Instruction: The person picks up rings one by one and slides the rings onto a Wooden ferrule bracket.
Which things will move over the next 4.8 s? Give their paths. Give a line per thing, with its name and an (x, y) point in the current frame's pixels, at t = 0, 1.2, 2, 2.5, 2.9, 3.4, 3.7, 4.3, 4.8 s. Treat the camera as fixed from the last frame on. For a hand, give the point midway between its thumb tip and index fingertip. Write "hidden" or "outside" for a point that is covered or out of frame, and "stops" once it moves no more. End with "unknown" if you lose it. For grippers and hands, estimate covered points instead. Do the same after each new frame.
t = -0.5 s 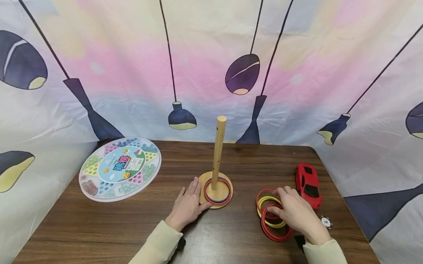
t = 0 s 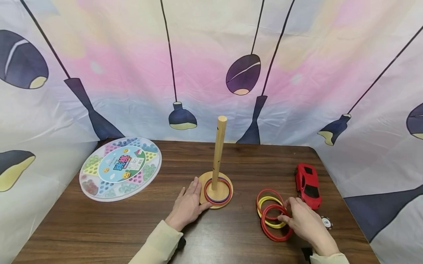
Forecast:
red plastic ring: (277, 223) (278, 224) (278, 225) (261, 197) (252, 177) (245, 161) (240, 151) (233, 133) (234, 126)
right hand: (276, 215) (279, 213) (277, 207) (269, 190) (264, 174) (257, 160) (253, 151) (245, 138) (245, 132)

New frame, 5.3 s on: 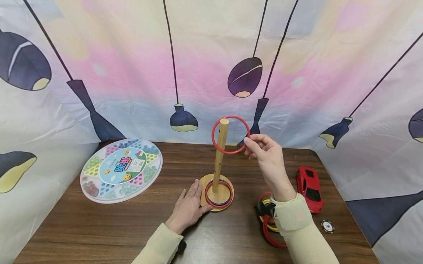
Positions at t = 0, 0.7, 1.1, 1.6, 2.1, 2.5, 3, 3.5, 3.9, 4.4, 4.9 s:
red plastic ring: (231, 135) (223, 180) (221, 191) stops
right hand: (241, 140) (230, 176) (229, 185) (227, 188) (226, 189) (229, 188) (262, 197) (286, 219) stops

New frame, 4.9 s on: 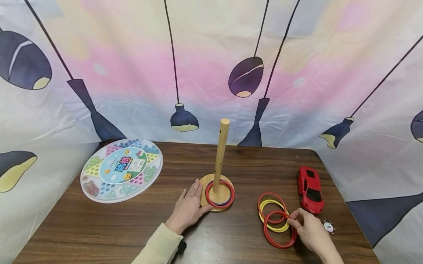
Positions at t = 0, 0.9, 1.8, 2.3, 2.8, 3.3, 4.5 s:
red plastic ring: (280, 229) (272, 193) (242, 144) (225, 135) (220, 142) (219, 155) (221, 191)
right hand: (285, 221) (277, 187) (253, 143) (237, 136) (231, 143) (228, 154) (227, 186)

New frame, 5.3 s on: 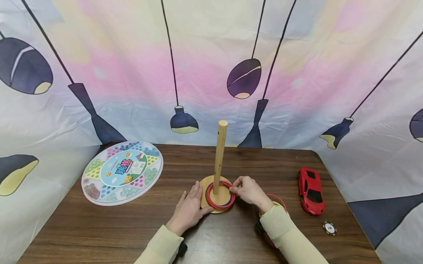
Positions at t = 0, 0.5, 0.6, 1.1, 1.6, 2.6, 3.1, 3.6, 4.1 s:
right hand: (227, 190) (226, 190) (225, 190) (226, 190) (245, 188) (280, 214) (280, 219) stops

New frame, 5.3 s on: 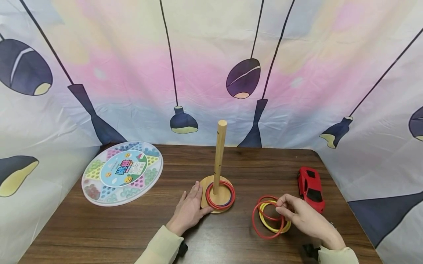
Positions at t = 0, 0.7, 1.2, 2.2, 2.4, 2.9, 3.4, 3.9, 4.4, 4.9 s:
red plastic ring: (268, 219) (256, 190) (250, 162) (227, 136) (224, 138) (223, 163) (221, 189) (221, 193) stops
right hand: (273, 210) (266, 184) (262, 160) (242, 137) (239, 139) (232, 160) (229, 183) (227, 186) stops

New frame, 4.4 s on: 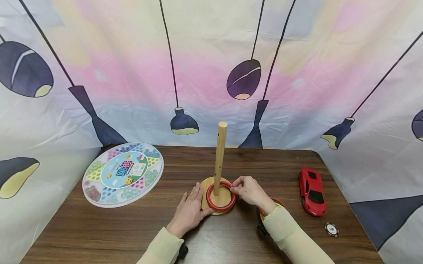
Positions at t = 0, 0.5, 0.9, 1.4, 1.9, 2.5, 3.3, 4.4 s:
right hand: (227, 189) (226, 190) (228, 189) (241, 190) (261, 199) (272, 206) (275, 207) (279, 202)

